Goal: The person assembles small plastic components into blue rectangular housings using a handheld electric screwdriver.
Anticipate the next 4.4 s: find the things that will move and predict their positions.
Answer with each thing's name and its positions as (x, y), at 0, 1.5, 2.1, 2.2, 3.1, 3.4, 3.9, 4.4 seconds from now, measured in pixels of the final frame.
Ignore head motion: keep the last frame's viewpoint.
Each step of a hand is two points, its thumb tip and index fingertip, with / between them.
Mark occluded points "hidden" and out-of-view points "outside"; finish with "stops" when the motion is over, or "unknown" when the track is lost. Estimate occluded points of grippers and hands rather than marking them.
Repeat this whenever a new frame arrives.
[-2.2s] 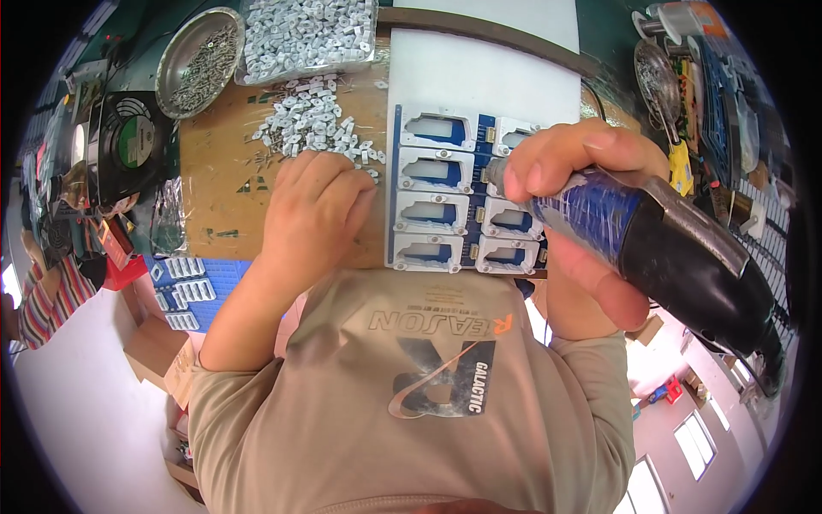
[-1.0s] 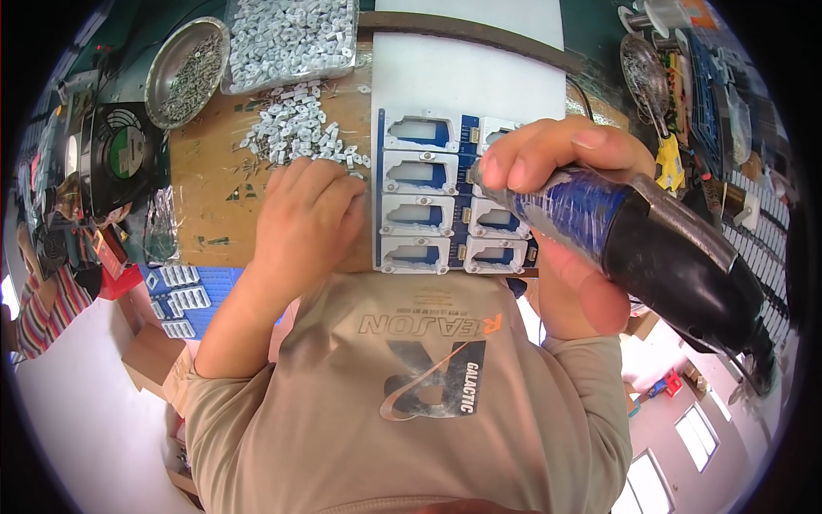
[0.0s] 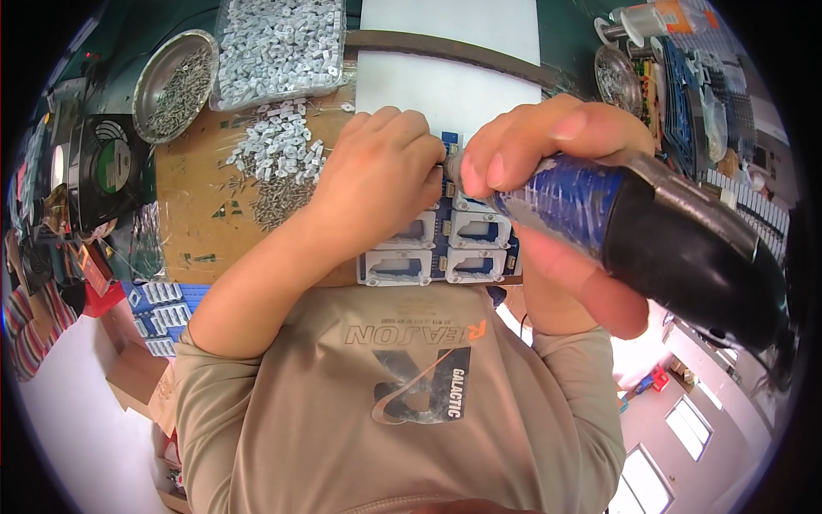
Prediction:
blue and black electric screwdriver: (616, 221) (593, 230) (596, 220) stops
left hand: (432, 171)/(430, 162) (306, 216)/(301, 205) (318, 226)/(316, 218) (314, 232)/(313, 222) (298, 232)/(296, 221) (299, 227)/(296, 219) (302, 225)/(299, 220) (304, 228)/(307, 220)
right hand: (623, 372)/(576, 122) (585, 327)/(573, 158) (603, 335)/(563, 122) (604, 335)/(560, 118) (620, 331)/(574, 119) (616, 334)/(569, 115) (617, 331)/(572, 117) (612, 333)/(556, 122)

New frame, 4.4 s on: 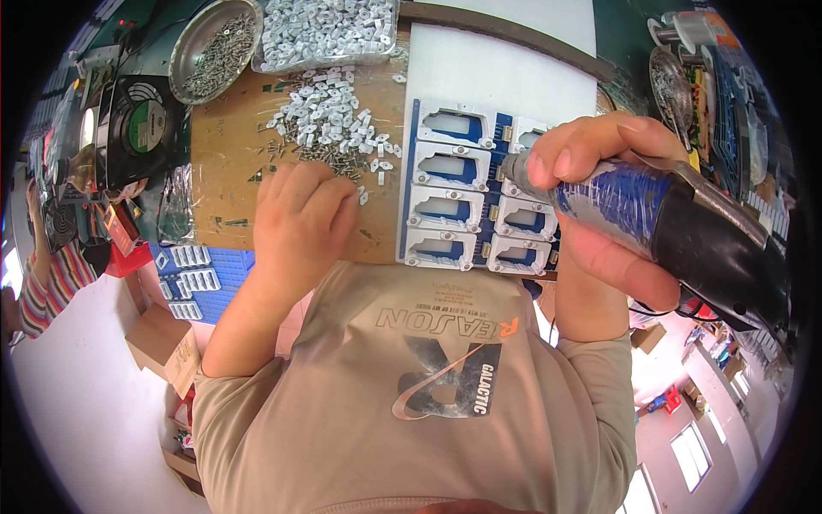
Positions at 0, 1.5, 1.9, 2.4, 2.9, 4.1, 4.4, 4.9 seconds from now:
blue and black electric screwdriver: (658, 213) (677, 237) (620, 157) (599, 157) (575, 148) (657, 200) (649, 195) (661, 189)
left hand: (345, 198)/(349, 190) (418, 140)/(421, 136) (428, 141)/(425, 135) (440, 141)/(425, 140) (437, 139)/(427, 137) (373, 187)/(371, 179) (365, 188)/(371, 179) (358, 184)/(361, 172)
right hand: (655, 342)/(623, 111) (650, 410)/(642, 78) (625, 398)/(487, 28) (526, 334)/(446, 46) (533, 339)/(429, 57) (645, 307)/(611, 82) (643, 314)/(603, 78) (660, 311)/(616, 72)

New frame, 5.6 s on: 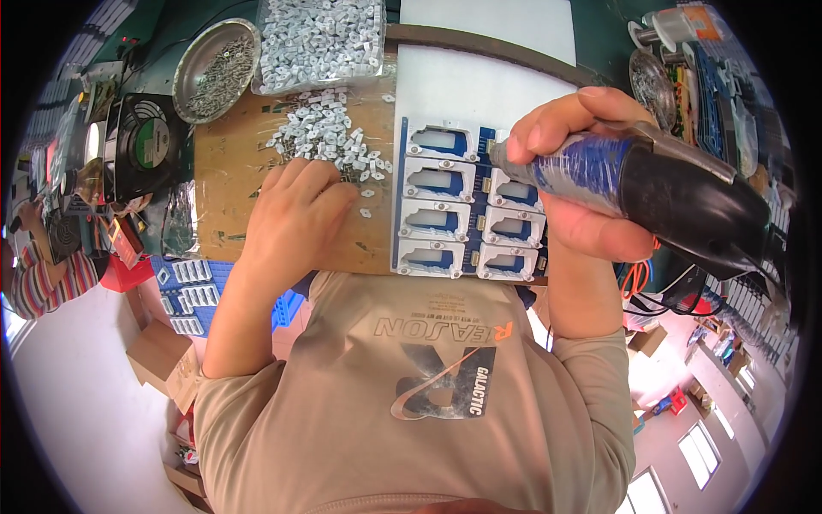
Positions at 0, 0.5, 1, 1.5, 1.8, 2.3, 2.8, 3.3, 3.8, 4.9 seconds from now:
blue and black electric screwdriver: (632, 182) (634, 177) (631, 180) (623, 182) (621, 175) (662, 160) (621, 113) (610, 108) (591, 85) (641, 150)
left hand: (341, 208)/(350, 194) (337, 211)/(342, 202) (359, 219)/(361, 209) (358, 222)/(360, 212) (356, 222)/(361, 211) (430, 139)/(431, 122) (448, 129)/(447, 121) (447, 133)/(444, 121) (450, 134)/(447, 121) (441, 122)/(442, 101)
right hand: (644, 305)/(581, 76) (647, 301)/(584, 74) (648, 303)/(581, 71) (635, 307)/(571, 76) (635, 295)/(556, 74) (691, 304)/(607, 27) (673, 252)/outside (655, 244)/outside (616, 212)/(460, 3) (696, 124)/(648, 108)

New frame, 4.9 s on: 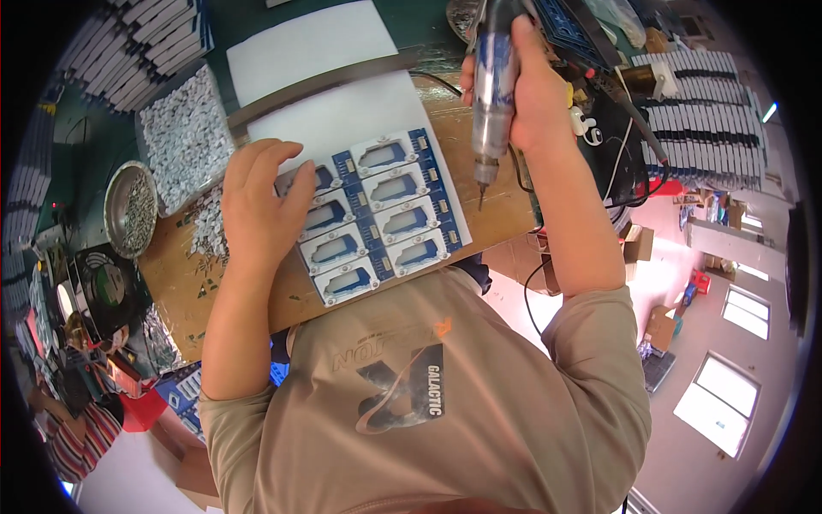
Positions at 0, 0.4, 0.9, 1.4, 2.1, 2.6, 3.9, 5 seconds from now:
blue and black electric screwdriver: (493, 84) (461, 134) (462, 142) (460, 137) (460, 137) (460, 137) (551, 121) (568, 146)
blue circuit panel with white housings: (369, 215) (369, 215) (364, 213) (364, 212) (327, 90) (328, 85) (353, 185) (366, 188)
left hand: (304, 169)/(294, 152) (321, 247)/(313, 230) (330, 310)/(329, 300) (308, 312)/(299, 298) (211, 61)/(213, 64) (221, 68)/(219, 58) (265, 156)/(264, 168) (284, 157)/(277, 153)
right hand: (518, 25)/(470, 44) (442, 114)/(461, 99) (473, 136)/(487, 98) (503, 184)/(507, 158) (496, 182)/(500, 161) (493, 180)/(495, 158) (602, 110)/(524, 76) (620, 237)/(532, 89)

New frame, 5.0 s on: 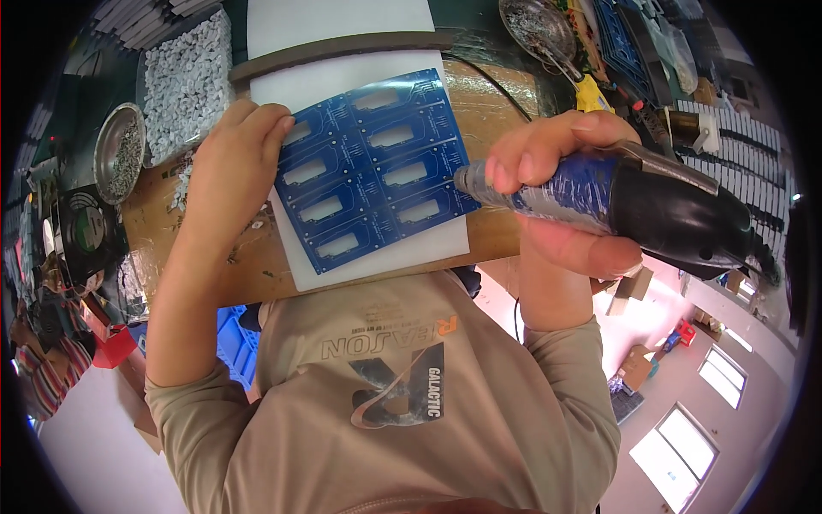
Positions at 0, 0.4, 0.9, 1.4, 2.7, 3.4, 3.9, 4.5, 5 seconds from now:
blue and black electric screwdriver: (614, 197) (593, 208) (580, 220) (566, 120) (527, 140) stops
blue circuit panel with white housings: (369, 170) (369, 171) (366, 170) (369, 168) (367, 147) (374, 164) (364, 246) (378, 175) outside
left hand: (285, 120)/(279, 115) (286, 118)/(283, 115) (284, 117)/(283, 114) (286, 117)/(284, 115) (262, 89)/(267, 67) (216, 129)/(230, 92) (240, 289)/(233, 242) (219, 303)/(224, 312) (262, 263)/(247, 250)
right hand: (633, 307)/(587, 111) (603, 320)/(562, 133) (569, 319)/(526, 115) (645, 89)/(548, 57) (523, 128)/(516, 100) (505, 166)/(488, 146) (497, 229)/(464, 236) (537, 239)/(491, 182) (540, 23)/outside

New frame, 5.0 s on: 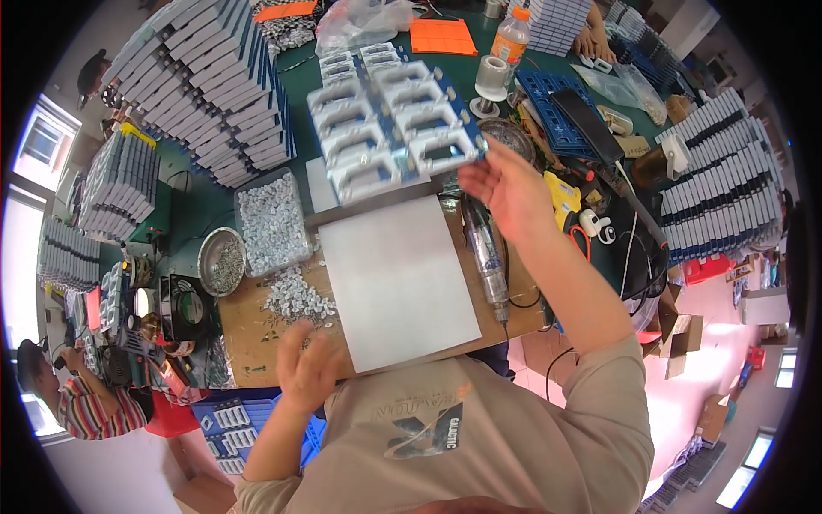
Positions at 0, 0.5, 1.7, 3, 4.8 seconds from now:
blue circuit panel with white housings: (392, 128) (370, 61) (366, 66) (368, 65) hidden
left hand: (331, 352)/(321, 337) (344, 355)/(329, 339) (340, 350)/(329, 334) (343, 352)/(334, 338) (356, 355)/(349, 344)
right hand: (489, 153)/(472, 136) (428, 73)/(417, 66) (420, 59)/(418, 57) (426, 76)/(422, 74) outside/(263, 26)

